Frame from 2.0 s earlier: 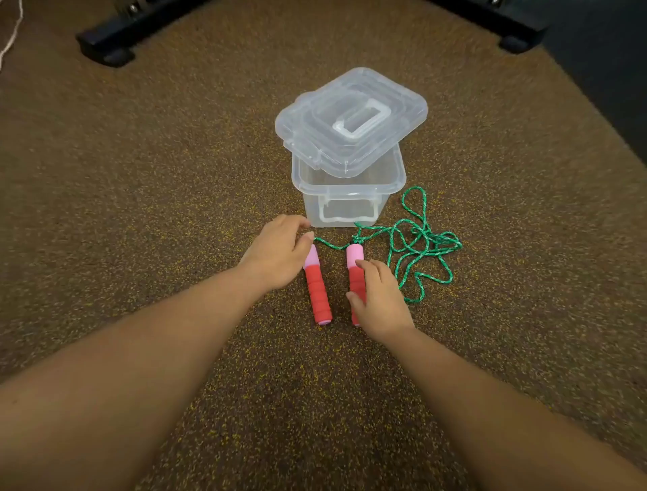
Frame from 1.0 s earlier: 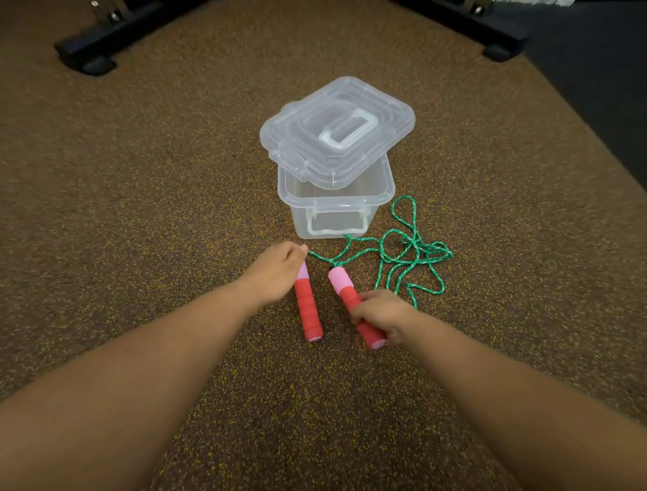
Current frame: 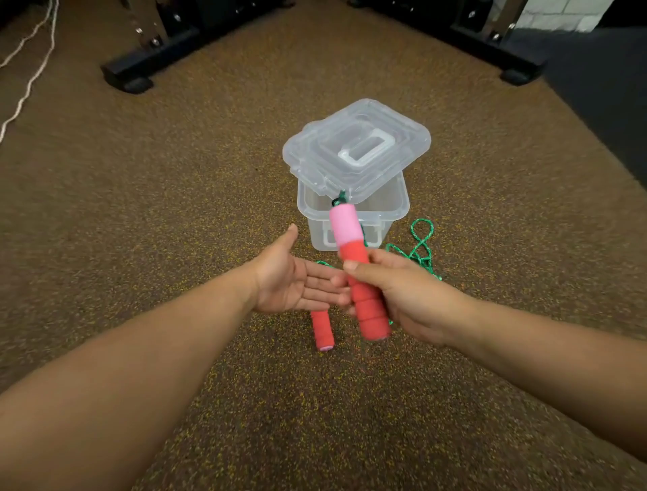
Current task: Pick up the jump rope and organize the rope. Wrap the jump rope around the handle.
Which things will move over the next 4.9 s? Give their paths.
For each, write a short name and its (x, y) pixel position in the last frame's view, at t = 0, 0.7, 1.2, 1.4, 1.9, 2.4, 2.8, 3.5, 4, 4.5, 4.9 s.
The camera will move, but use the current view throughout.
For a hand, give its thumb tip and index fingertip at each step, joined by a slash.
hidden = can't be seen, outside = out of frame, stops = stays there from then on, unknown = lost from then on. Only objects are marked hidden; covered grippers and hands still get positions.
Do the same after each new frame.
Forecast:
green jump rope with red and pink handles: (345, 223) (307, 282) (308, 300) (316, 300) (315, 301) (315, 283) (321, 268) (324, 276) (330, 280) (326, 252) (319, 258)
left hand: (299, 226)/(343, 285) (287, 205)/(347, 258) (337, 229)/(362, 248) (343, 227)/(371, 246) (353, 236)/(378, 258) (338, 207)/(366, 225) (320, 191)/(358, 206) (328, 198)/(379, 259) (361, 215)/(392, 241) (314, 172)/(356, 190) (309, 161)/(370, 219)
right hand: (338, 267)/(335, 261) (322, 333)/(318, 324) (323, 360)/(321, 352) (322, 365)/(320, 350) (392, 279)/(378, 248) (355, 276)/(343, 287) (333, 293)/(331, 311) (348, 194)/(351, 214) (354, 213)/(352, 228) (344, 274)/(348, 293) (322, 247)/(330, 272)

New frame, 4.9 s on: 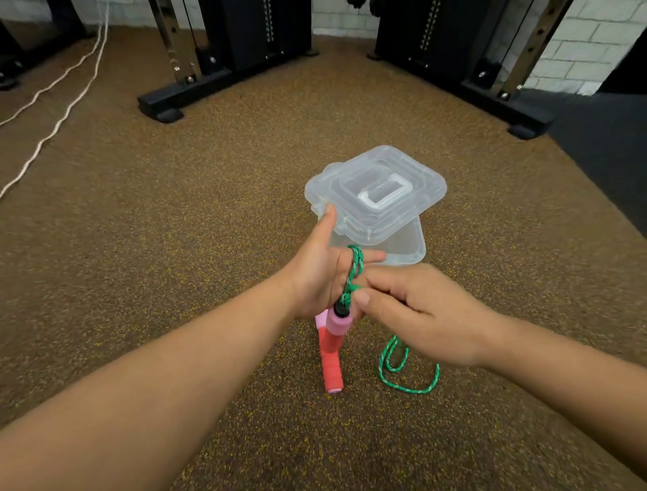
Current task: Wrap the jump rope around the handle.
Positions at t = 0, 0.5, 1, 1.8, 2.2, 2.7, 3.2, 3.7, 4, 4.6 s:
green jump rope with red and pink handles: (344, 302) (360, 321) (345, 293) (344, 310) (347, 319) (345, 293) (342, 300) (344, 310) (332, 311) (327, 306)
left hand: (339, 206)/(391, 264) (392, 242)/(427, 317) (358, 219)/(395, 244) (360, 229)/(391, 313) (389, 267)/(411, 309) (351, 227)/(390, 247) (375, 253)/(391, 275) (394, 259)/(398, 303) (369, 227)/(354, 254) (358, 221)/(344, 245)
right hand: (354, 295)/(359, 321) (382, 229)/(389, 250) (382, 294)/(378, 317) (359, 250)/(374, 276) (380, 246)/(387, 273) (371, 321)/(363, 343) (374, 279)/(364, 303) (390, 233)/(392, 253) (401, 233)/(382, 264) (409, 314)/(406, 313)

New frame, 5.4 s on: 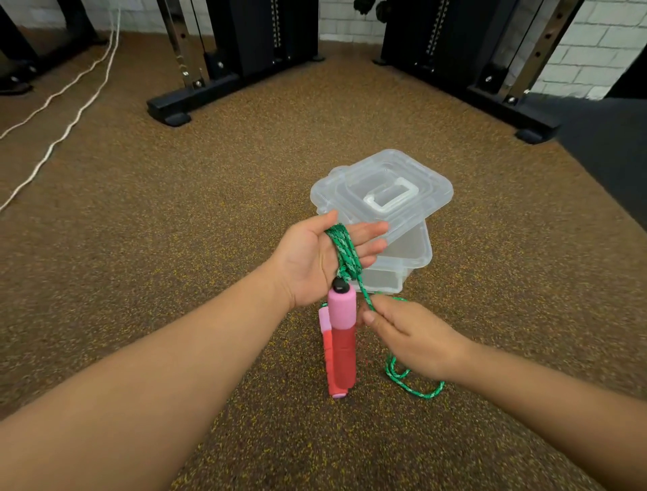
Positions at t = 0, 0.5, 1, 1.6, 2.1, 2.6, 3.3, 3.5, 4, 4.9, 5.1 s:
green jump rope with red and pink handles: (343, 285) (344, 301) (335, 319) (325, 293) (339, 276) (340, 301) (324, 317) (322, 307) (320, 308) (324, 275) (329, 276)
left hand: (342, 214)/(385, 229) (358, 228)/(387, 269) (390, 259)/(396, 297) (337, 206)/(332, 235) (330, 199)/(370, 209) (349, 218)/(382, 278) (372, 239)/(354, 275) (356, 220)/(342, 255) (358, 226)/(341, 257) (318, 203)/(336, 224) (307, 193)/(355, 227)
right hand: (360, 314)/(360, 327) (373, 309)/(388, 319) (398, 246)/(399, 269) (396, 287)/(386, 299) (371, 314)/(376, 326) (355, 289)/(356, 309) (394, 241)/(373, 273) (395, 275)/(400, 314) (384, 292)/(377, 260) (361, 294)/(362, 304) (341, 317)/(359, 334)

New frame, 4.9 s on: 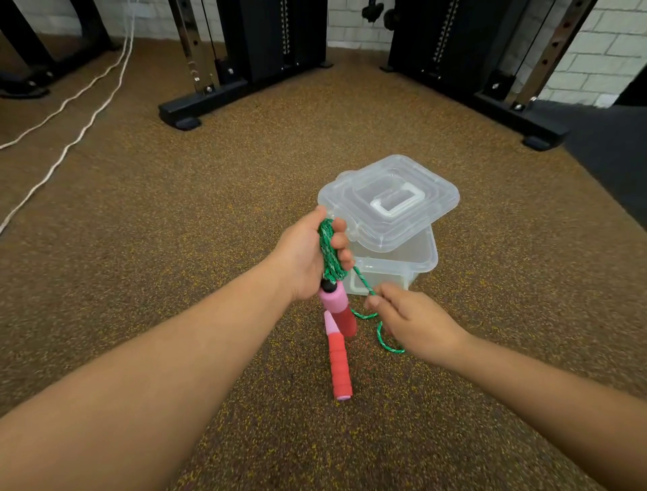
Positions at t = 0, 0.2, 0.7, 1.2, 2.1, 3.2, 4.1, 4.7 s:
green jump rope with red and pink handles: (332, 277) (336, 278) (343, 299) (334, 301) (337, 296) (326, 293) (337, 272) (335, 300)
left hand: (327, 206)/(345, 227) (316, 197)/(362, 231) (352, 212)/(390, 294) (370, 231)/(364, 256) (366, 219)/(393, 285) (356, 216)/(377, 242) (340, 192)/(364, 232) (383, 223)/(395, 262)
right hand: (368, 297)/(368, 307) (348, 318)/(366, 336) (381, 231)/(381, 250) (378, 259)/(372, 282) (385, 235)/(385, 259) (378, 325)/(378, 307) (352, 278)/(354, 301) (392, 227)/(386, 256)

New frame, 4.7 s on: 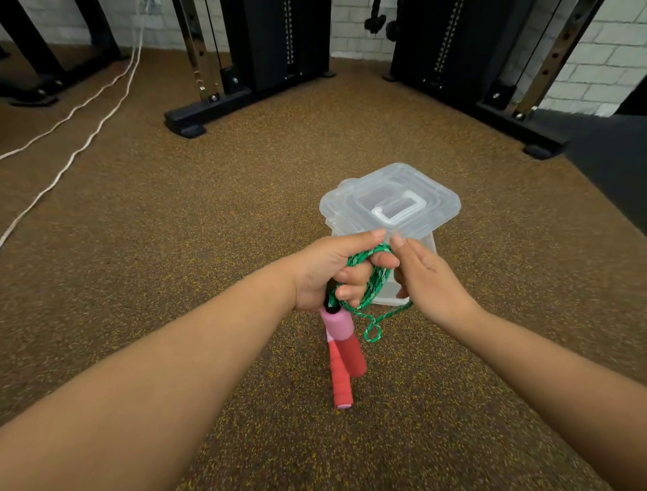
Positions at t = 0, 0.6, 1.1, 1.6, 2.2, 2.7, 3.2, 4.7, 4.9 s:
green jump rope with red and pink handles: (336, 308) (334, 278) (341, 287) (362, 289) (331, 246) (348, 256) (358, 258) (357, 291) (352, 286)
left hand: (383, 231)/(395, 270) (349, 223)/(365, 229) (368, 244)/(368, 284) (378, 222)/(382, 264) (324, 169)/(349, 178) (364, 204)/(371, 232) (376, 196)/(362, 274) (356, 259)/(364, 254) (351, 256)/(365, 247)
right hand: (392, 235)/(387, 264) (356, 300)/(355, 319) (382, 247)/(375, 269) (401, 225)/(398, 251) (372, 281)/(368, 299) (365, 278)/(352, 285) (374, 258)/(380, 234) (359, 285)/(359, 273) (382, 279)/(376, 258)

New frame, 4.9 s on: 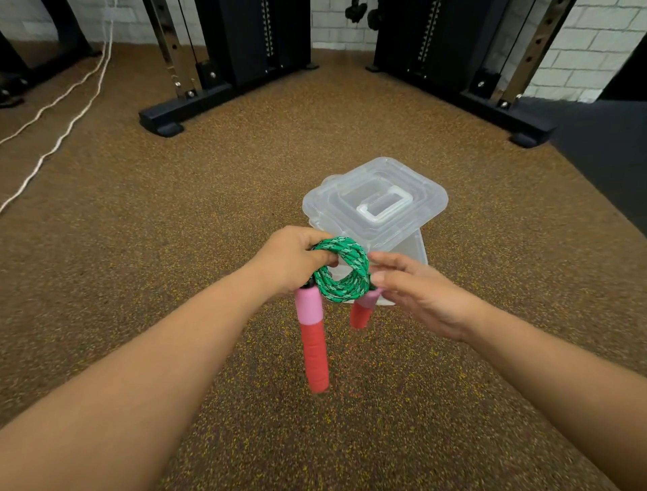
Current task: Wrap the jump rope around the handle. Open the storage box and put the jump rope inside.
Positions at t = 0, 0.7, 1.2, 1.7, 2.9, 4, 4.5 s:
green jump rope with red and pink handles: (337, 292) (334, 296) (333, 300) (306, 309) (365, 319) (407, 326) (420, 322)
clear plastic storage box: (389, 251) (379, 261) (377, 262) (382, 293) (451, 258) stops
clear plastic lid with white handle: (375, 205) (375, 204) (375, 205) (386, 231) (390, 242) (526, 257) (497, 336)
left hand: (335, 260)/(349, 249) (329, 265)/(347, 256) (330, 268)/(345, 261) (306, 276)/(324, 268) (367, 281)/(386, 276) (409, 287)/(424, 285) (423, 281)/(435, 280)
right hand: (367, 285)/(361, 261) (411, 247)/(406, 249) (413, 252)/(402, 252) (430, 281)/(419, 281) (440, 256)/(430, 261) (595, 274)/(592, 273) (556, 329)/(554, 329)

